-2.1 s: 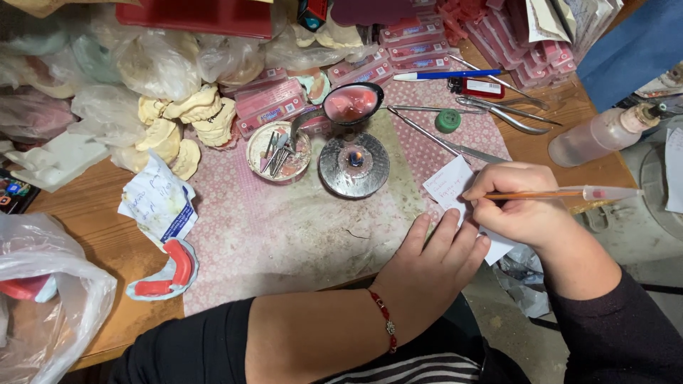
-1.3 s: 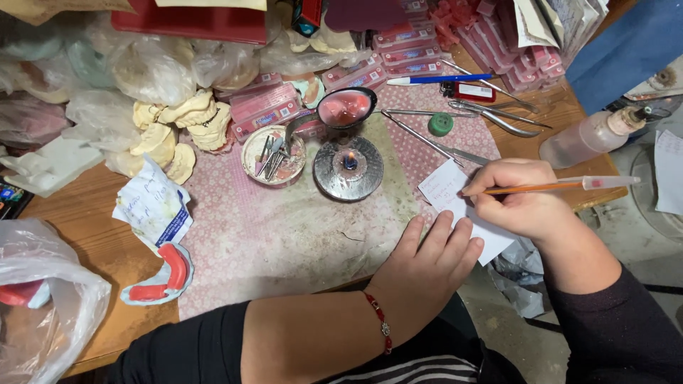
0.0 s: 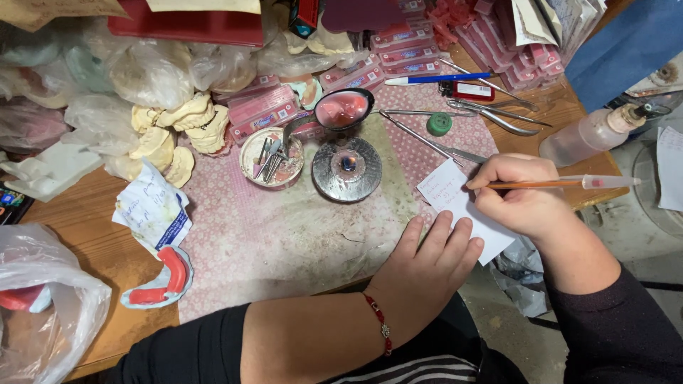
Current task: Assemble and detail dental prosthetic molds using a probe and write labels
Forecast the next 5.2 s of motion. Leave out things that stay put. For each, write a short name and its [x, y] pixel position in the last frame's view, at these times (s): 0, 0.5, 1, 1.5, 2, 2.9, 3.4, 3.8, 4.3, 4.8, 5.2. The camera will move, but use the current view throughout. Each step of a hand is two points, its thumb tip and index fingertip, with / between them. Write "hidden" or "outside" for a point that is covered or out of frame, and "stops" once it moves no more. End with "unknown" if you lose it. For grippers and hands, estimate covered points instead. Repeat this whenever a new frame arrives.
orange ballpoint pen: [550, 185] [552, 183] [554, 179] [494, 122] [463, 100] stops
white paper sheet: [465, 210] [466, 210] [466, 209] [474, 212] [497, 231] [569, 236] [496, 258] [489, 305] [457, 319] [482, 341] [482, 322]
black-handled scissors: hidden hidden hidden hidden hidden [616, 8] outside [682, 296] [539, 332] [504, 359] [487, 345]
left hand: [465, 267]/[477, 242] [465, 265]/[478, 241] [465, 266]/[477, 241] [465, 272]/[465, 260] [476, 201]/[489, 185] [510, 223]/[525, 205] [480, 291]/[483, 259] [461, 339]/[472, 302] [432, 360]/[444, 301] [445, 379]/[476, 317] [439, 371]/[469, 309]
right hand: [480, 190]/[473, 191] [479, 186]/[475, 187] [480, 183]/[474, 184] [473, 157]/[486, 158] outside [645, 34]/[648, 27] outside [667, 369]/[670, 366] outside/[524, 319] outside/[483, 338] outside/[476, 339]

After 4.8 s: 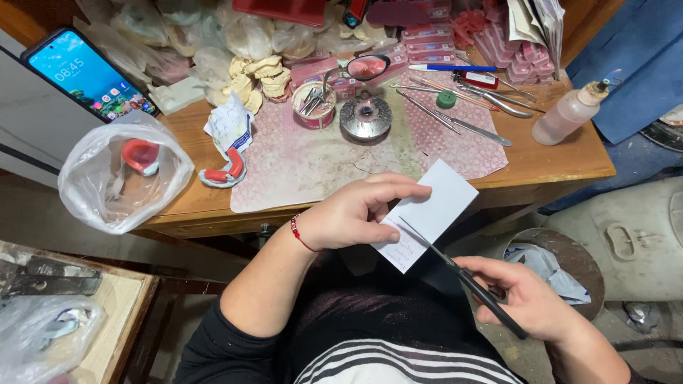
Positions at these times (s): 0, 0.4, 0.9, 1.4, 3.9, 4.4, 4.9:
white paper sheet: [429, 213] [432, 203] [386, 125] [311, 33] [315, 64] stops
small handwritten white label: hidden [397, 244] [351, 201] [280, 71] [181, 211] hidden hidden
black-handled scissors: [463, 275] [454, 270] [472, 281] [561, 260] hidden hidden hidden
left hand: [398, 237]/[427, 196] [396, 234]/[424, 193] [345, 188]/[358, 130] [274, 60]/[305, 36] [160, 227]/[168, 223] [138, 150]/[137, 161] [225, 122]/[233, 123]
right hand: [478, 316]/[453, 265] [461, 306]/[448, 266] [492, 320]/[468, 277] [560, 306]/[553, 255] unknown

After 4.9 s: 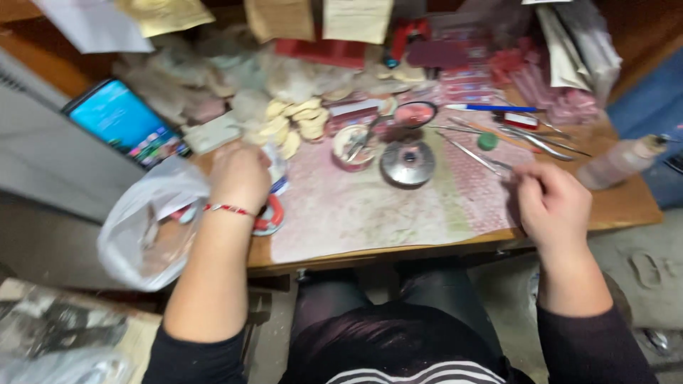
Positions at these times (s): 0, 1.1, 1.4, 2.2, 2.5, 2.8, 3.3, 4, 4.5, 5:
orange ballpoint pen: [518, 135] [572, 169] [573, 186] [569, 193] [572, 193] [572, 193] [572, 192] [577, 193] [576, 191] [580, 196]
crumpled note with blue stripe: [272, 167] [499, 200] [498, 197] stops
left hand: [260, 165]/[267, 164] [479, 196]/[491, 195] [472, 201]/[485, 197] [470, 203]/[489, 195] [471, 203]/[490, 195] [472, 203]/[489, 196] [472, 203]/[489, 194] [473, 202]/[491, 193] stops
right hand: [530, 180]/[517, 170] [514, 181]/[514, 178] [509, 197]/[507, 191] [511, 199]/[508, 196] [514, 199]/[511, 196] [513, 195]/[509, 192] [512, 194]/[509, 190] [514, 191]/[512, 188] [516, 191]/[513, 186] [523, 203]/[523, 200]

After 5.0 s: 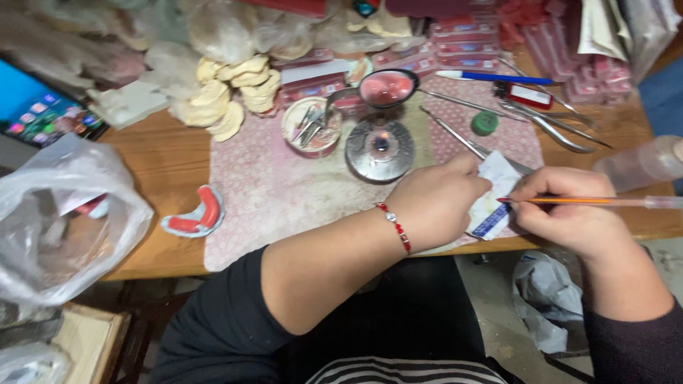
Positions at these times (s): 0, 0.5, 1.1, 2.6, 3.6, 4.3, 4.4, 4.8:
orange ballpoint pen: [590, 201] [601, 201] [599, 201] [600, 201] [602, 210] stops
left hand: [460, 210]/[480, 200] [456, 208]/[475, 199] [455, 211]/[476, 196] [455, 210]/[477, 196] [457, 211]/[475, 198] [473, 217]/[474, 199] stops

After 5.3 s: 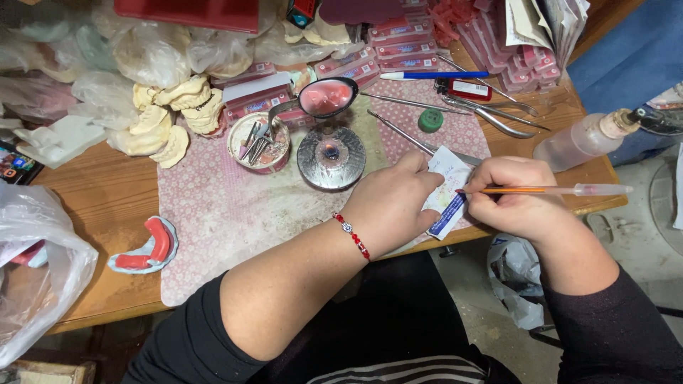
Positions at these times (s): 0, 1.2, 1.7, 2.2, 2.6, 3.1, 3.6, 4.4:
orange ballpoint pen: [544, 190] [552, 179] [554, 181] [554, 179] [554, 178] [575, 196] [428, 100] [419, 101]
crumpled note with blue stripe: [447, 192] [449, 192] [450, 192] [449, 193] [450, 193] [455, 192] [425, 207] [429, 246]
left hand: [430, 214]/[431, 193] [432, 217]/[443, 187] [432, 216]/[441, 188] [432, 217]/[443, 187] [432, 216]/[441, 188] [433, 214]/[441, 182] [387, 224]/[406, 186] [404, 263]/[410, 253]
right hand: [475, 194]/[474, 197] [482, 187]/[476, 186] [482, 188]/[479, 190] [484, 185]/[478, 185] [484, 183]/[478, 182] [509, 156]/[507, 148] [465, 116]/[462, 107] [436, 267]/[431, 243]

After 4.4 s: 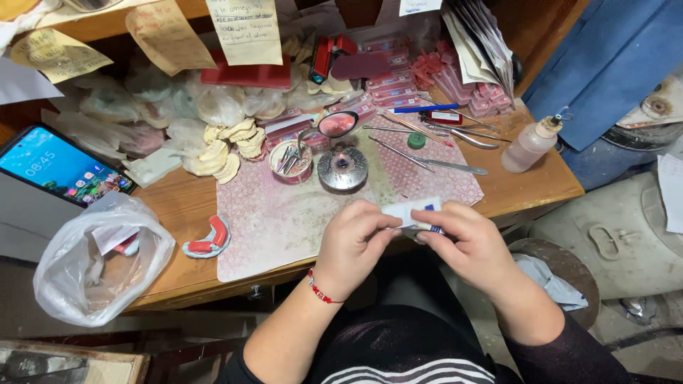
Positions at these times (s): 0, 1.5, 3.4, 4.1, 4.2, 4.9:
crumpled note with blue stripe: [413, 215] [413, 93] hidden hidden hidden hidden
blue dental mold with red wax rim: [210, 241] [210, 241] [210, 241] [231, 230] [248, 226] [306, 219]
metal wax probe: [401, 154] [401, 154] [401, 154] [391, 154] [390, 159] [349, 203]
left hand: [396, 228]/[399, 219] [358, 267]/[351, 246] [228, 253]/[189, 239] [243, 239]/[209, 213] [255, 237]/[228, 209] [308, 242]/[302, 192]
right hand: [421, 234]/[416, 215] [426, 92]/[416, 88] unknown

